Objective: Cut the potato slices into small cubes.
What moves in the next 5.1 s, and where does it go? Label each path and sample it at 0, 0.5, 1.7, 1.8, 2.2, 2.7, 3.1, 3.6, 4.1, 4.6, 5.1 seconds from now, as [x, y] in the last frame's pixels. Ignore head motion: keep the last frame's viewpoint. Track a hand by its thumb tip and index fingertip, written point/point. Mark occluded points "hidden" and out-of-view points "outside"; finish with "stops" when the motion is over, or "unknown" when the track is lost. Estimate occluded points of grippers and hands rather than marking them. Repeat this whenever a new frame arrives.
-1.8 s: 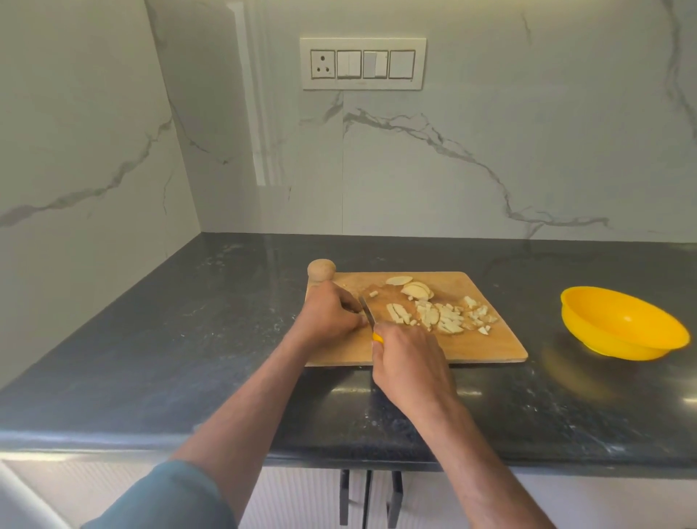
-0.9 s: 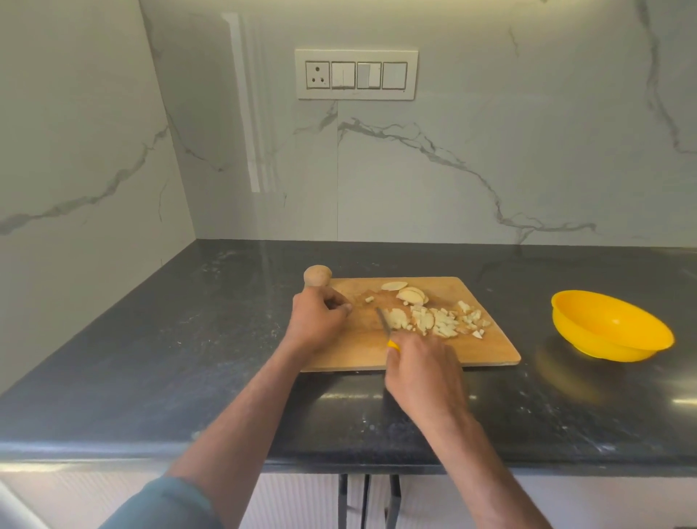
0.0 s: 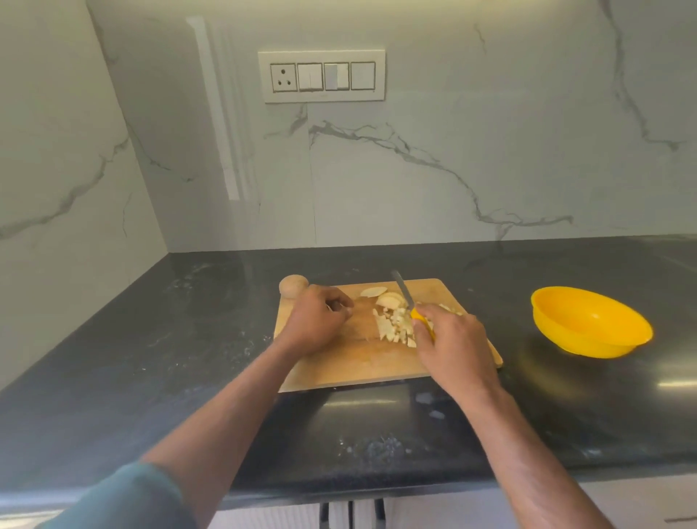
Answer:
yellow-handled knife: [414, 310] [414, 314] [376, 334] [377, 334] [376, 335] [375, 339] [372, 336] [357, 340] [360, 341] [354, 339] [358, 350]
round potato slice: [374, 291] [378, 290] [338, 320] [338, 322] [341, 330] [343, 335] [343, 331] [339, 327] stops
left hand: [345, 308]/[351, 306] [373, 287]/[381, 275] [344, 319]/[338, 309] [343, 323]/[337, 310] [351, 337]/[334, 323] [351, 344]/[340, 329] [354, 339]/[335, 326] [346, 336]/[332, 323] [340, 328]/[337, 316] [337, 330]/[351, 312] [339, 329]/[353, 315]
right hand: [414, 321]/[414, 306] [412, 321]/[412, 305] [375, 343]/[374, 328] [378, 344]/[377, 329] [375, 345]/[376, 327] [375, 350]/[372, 322] [370, 344]/[363, 316] [355, 356]/[349, 330] [356, 356]/[352, 325] [349, 351]/[344, 322] [355, 359]/[346, 328]

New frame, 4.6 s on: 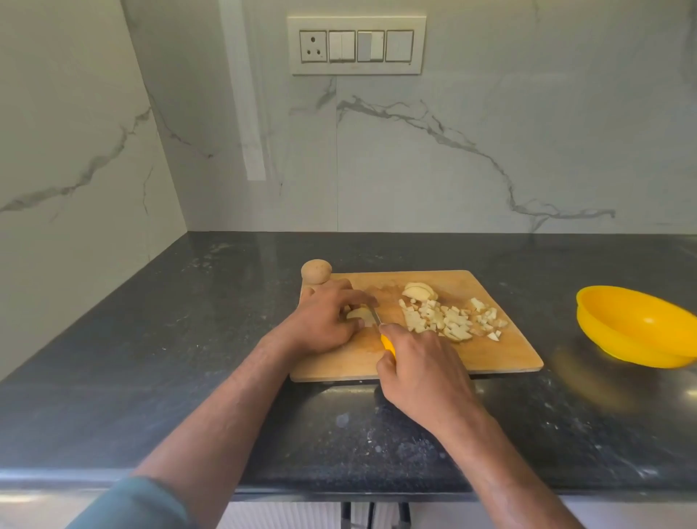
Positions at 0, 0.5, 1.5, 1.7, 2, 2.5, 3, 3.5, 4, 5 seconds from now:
yellow-handled knife: [382, 332] [387, 344] [375, 334] [375, 335] [386, 352] [378, 327] [371, 332] [374, 346] [384, 331] [364, 341]
left hand: [361, 320]/[377, 301] [363, 319]/[378, 305] [355, 322]/[372, 302] [356, 321]/[372, 304] [357, 320]/[372, 305] [355, 322]/[359, 291] [354, 321]/[365, 299] [354, 319]/[365, 304] [350, 321]/[356, 291] [348, 319]/[359, 308]
right hand: [378, 344]/[371, 312] [384, 354]/[374, 320] [373, 342]/[366, 311] [372, 344]/[363, 313] [382, 366]/[371, 331] [376, 342]/[369, 313] [365, 342]/[364, 306] [373, 357]/[363, 323] [386, 344]/[377, 316] [365, 346]/[359, 317]

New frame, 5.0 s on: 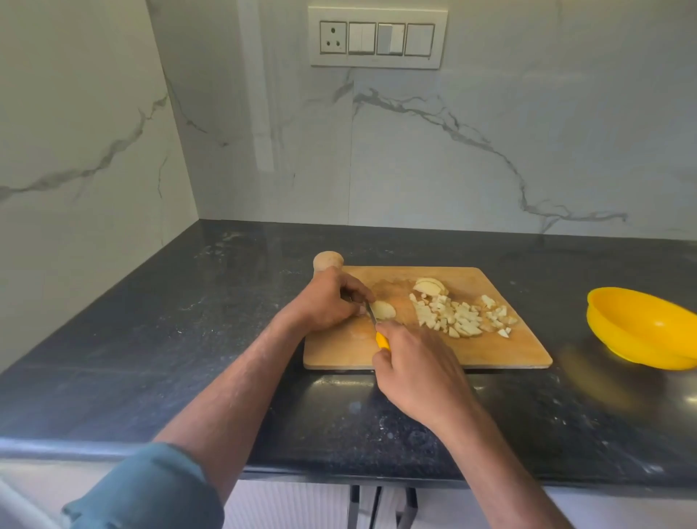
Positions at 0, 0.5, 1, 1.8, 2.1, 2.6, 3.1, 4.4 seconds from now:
yellow-handled knife: [378, 332] [427, 314] [428, 319] [422, 327] [421, 326] [423, 326] [420, 325] [400, 316]
round potato slice: [379, 311] [379, 310] [380, 310] [391, 299] [388, 299] stops
left hand: [360, 310]/[371, 300] [363, 306]/[380, 288] [366, 307]/[397, 307] [387, 300]/[383, 290] [383, 308]/[384, 280] [388, 306]/[388, 289] [395, 315]/[385, 294] [394, 307]/[383, 302]
right hand: [379, 336]/[372, 308] [429, 329]/[421, 303] [428, 334]/[423, 307] [419, 333]/[415, 303] [417, 333]/[413, 304] [419, 331]/[413, 305] [416, 329]/[411, 306] [398, 323]/[390, 302]

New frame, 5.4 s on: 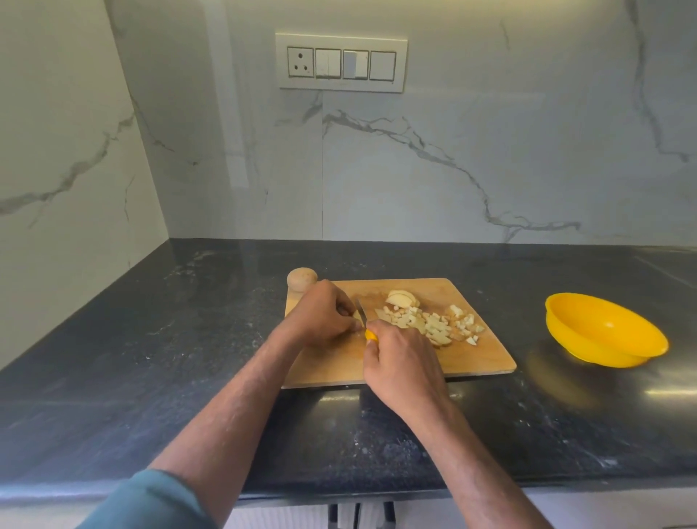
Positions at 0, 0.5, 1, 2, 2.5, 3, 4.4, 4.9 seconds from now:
yellow-handled knife: [368, 328] [369, 339] [381, 339] [403, 335] [408, 325] [434, 308] [375, 332] [373, 334]
small potato slice: hidden hidden hidden hidden hidden [405, 298] [349, 318] [344, 319]
left hand: [360, 321]/[356, 311] [357, 319]/[356, 308] [357, 318]/[353, 306] [337, 308]/[341, 304] [374, 289]/[376, 290] [404, 294]/[406, 285] [361, 326]/[344, 319] [339, 321]/[356, 317]
right hand: [365, 332]/[359, 312] [369, 343]/[362, 319] [377, 345]/[374, 317] [403, 342]/[400, 330] [408, 339]/[403, 317] [433, 319]/[431, 298] [371, 343]/[368, 316] [369, 343]/[367, 315]

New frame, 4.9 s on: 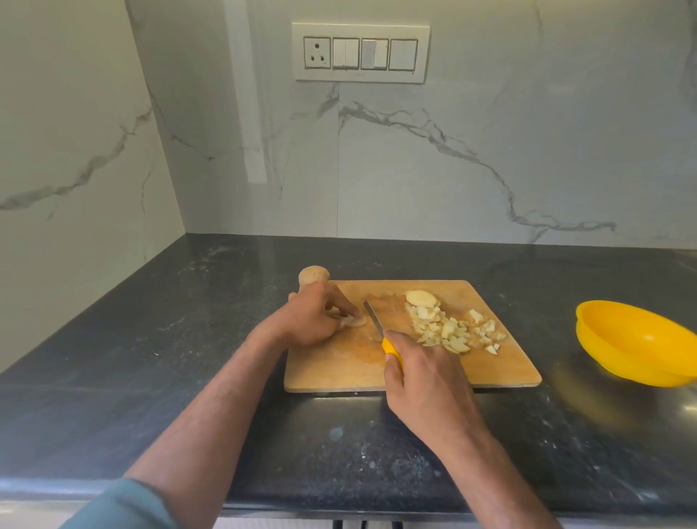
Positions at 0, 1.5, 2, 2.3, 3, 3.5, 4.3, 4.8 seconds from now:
yellow-handled knife: [384, 338] [369, 334] [364, 340] [376, 355] [356, 338] [377, 346] [355, 341] [359, 342]
left hand: [350, 322]/[368, 320] [349, 322]/[350, 304] [349, 320]/[360, 306] [351, 320]/[361, 304] [342, 320]/[342, 309] [339, 318]/[337, 306] [336, 319]/[336, 310] [330, 299]/[330, 293]
right hand: [380, 348]/[379, 318] [367, 346]/[361, 325] [361, 350]/[355, 324] [374, 370]/[362, 338] [354, 349]/[348, 322] [377, 358]/[368, 335] [354, 351]/[344, 327] [359, 359]/[349, 335]

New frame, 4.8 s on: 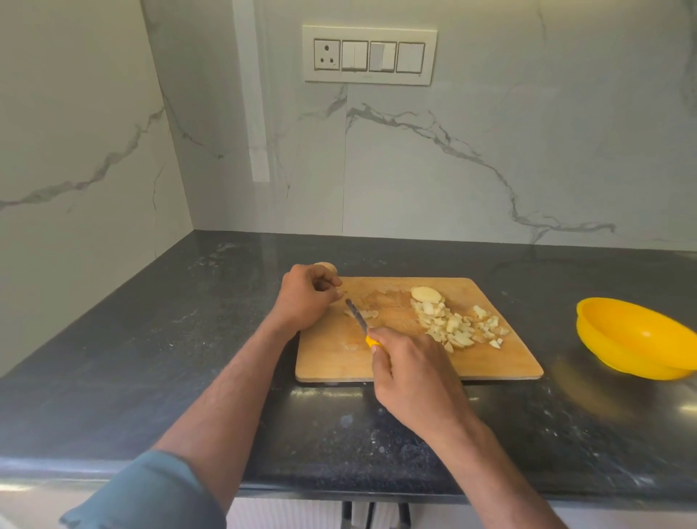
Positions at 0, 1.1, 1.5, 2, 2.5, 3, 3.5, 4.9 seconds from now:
yellow-handled knife: [368, 334] [445, 309] [451, 307] [452, 305] [394, 325] [397, 329] [390, 331] [418, 347]
oval potato slice: [426, 294] [426, 294] [427, 291] [416, 278] [373, 314] stops
left hand: [338, 294]/[338, 288] [401, 285]/[401, 284] [429, 293]/[431, 283] [408, 278]/[405, 273] [362, 315]/[364, 305] [386, 320]/[375, 291] [382, 319]/[381, 290] [380, 322]/[385, 306]
right hand: [369, 350]/[359, 327] [446, 323]/[440, 305] [451, 320]/[449, 302] [451, 317]/[450, 296] [400, 336]/[392, 317] [397, 338]/[391, 321] [388, 341]/[382, 325] [427, 358]/[416, 341]

